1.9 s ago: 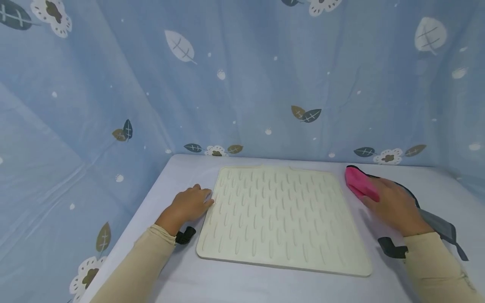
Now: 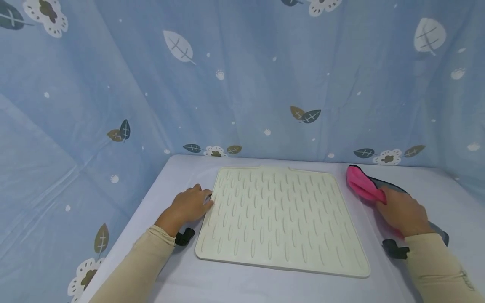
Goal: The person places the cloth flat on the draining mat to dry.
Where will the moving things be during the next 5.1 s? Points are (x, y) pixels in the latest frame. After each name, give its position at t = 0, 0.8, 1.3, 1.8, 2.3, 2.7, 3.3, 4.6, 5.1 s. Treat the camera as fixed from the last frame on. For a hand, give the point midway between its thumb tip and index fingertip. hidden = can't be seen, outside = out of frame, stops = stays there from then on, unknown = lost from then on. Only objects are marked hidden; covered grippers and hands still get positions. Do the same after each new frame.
pink and grey cloth: (374, 192) (365, 187) (357, 186) (351, 181) (347, 180) (343, 181) (335, 181) (301, 181) (288, 180)
right hand: (382, 204) (374, 186) (368, 183) (367, 180) (363, 180) (357, 180) (346, 179) (310, 175) (296, 174)

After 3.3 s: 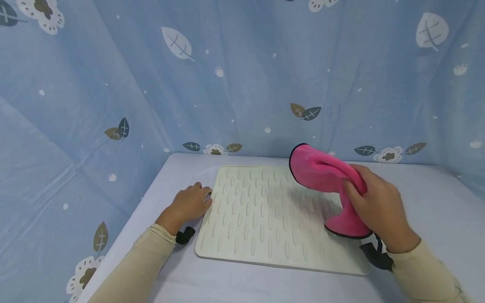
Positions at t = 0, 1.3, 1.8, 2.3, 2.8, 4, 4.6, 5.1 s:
pink and grey cloth: (335, 179) (301, 180) (289, 178) (283, 196) (284, 209) (288, 212) stops
left hand: (207, 197) (208, 197) (208, 197) (208, 196) (208, 197) (213, 193) (242, 203) (264, 233)
right hand: (347, 177) (310, 173) (296, 172) (290, 184) (291, 201) (302, 203) (305, 208) (304, 213)

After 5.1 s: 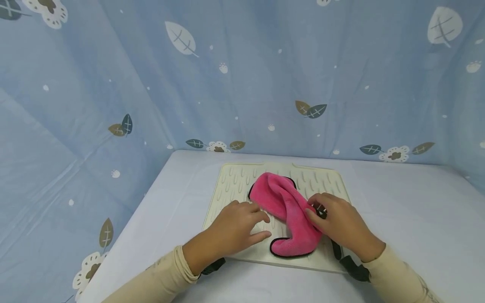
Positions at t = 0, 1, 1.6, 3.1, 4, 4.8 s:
left hand: (267, 232) (275, 255) (272, 253) (234, 210) (223, 222) (233, 223)
right hand: (308, 212) (307, 213) (307, 213) (320, 206) (320, 208) (307, 216)

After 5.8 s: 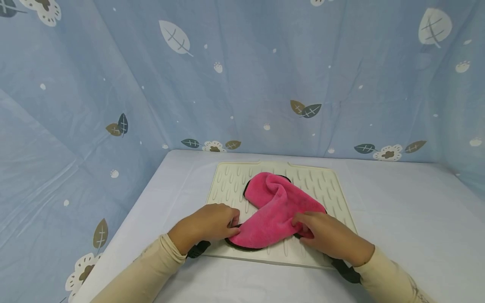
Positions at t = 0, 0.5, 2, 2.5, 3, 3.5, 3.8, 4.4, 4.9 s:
left hand: (233, 234) (227, 226) (222, 222) (226, 220) (221, 223) (211, 223) (220, 225) (221, 224) (209, 221)
right hand: (296, 237) (300, 235) (303, 244) (304, 247) (305, 248) (304, 249) (301, 250) stops

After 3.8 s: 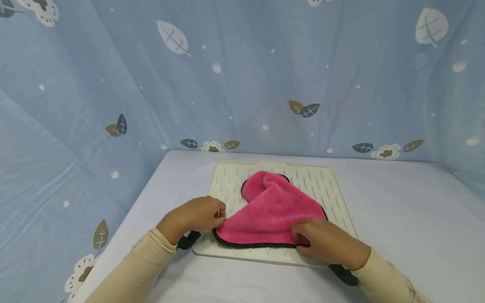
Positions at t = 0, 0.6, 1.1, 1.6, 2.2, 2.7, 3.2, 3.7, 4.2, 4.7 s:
left hand: (219, 225) (220, 224) (208, 221) (219, 224) (230, 225) (221, 224) (214, 224) (224, 224) (216, 220) (218, 220)
right hand: (299, 249) (297, 250) (297, 250) (297, 250) (308, 206) (315, 218) (319, 226) (311, 221) stops

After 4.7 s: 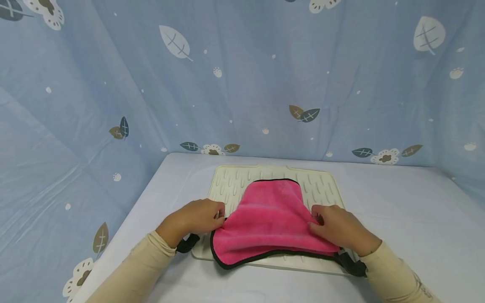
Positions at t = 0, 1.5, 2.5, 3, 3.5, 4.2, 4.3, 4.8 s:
left hand: (218, 224) (219, 219) (213, 218) (211, 216) (222, 207) (236, 206) (236, 207) (237, 210)
right hand: (314, 227) (310, 226) (320, 221) (325, 223) (320, 212) (310, 211) stops

